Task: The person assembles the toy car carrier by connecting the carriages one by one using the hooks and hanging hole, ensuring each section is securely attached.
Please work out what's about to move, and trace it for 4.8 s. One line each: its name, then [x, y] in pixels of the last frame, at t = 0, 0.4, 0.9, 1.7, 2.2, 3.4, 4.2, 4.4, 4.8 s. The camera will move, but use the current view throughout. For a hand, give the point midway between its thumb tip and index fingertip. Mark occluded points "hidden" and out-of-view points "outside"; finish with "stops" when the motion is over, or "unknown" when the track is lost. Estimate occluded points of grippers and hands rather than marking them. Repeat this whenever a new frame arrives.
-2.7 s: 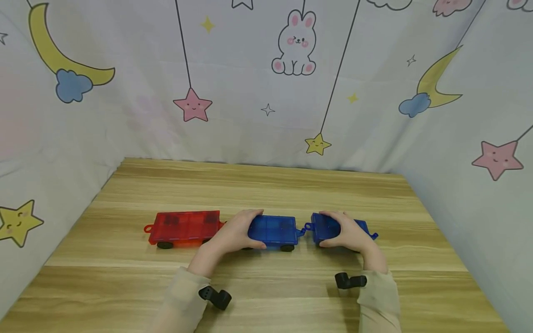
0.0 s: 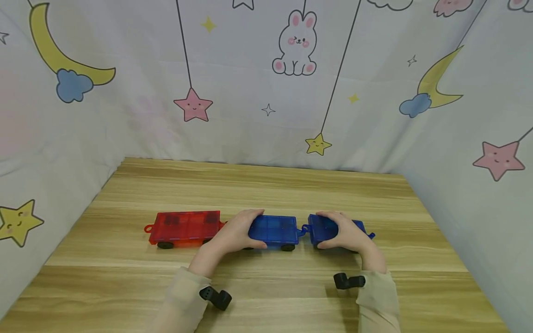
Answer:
right hand: [312, 226] [312, 227] [311, 228] [311, 228] [311, 229] [310, 230] [306, 223] [288, 220] [254, 226]

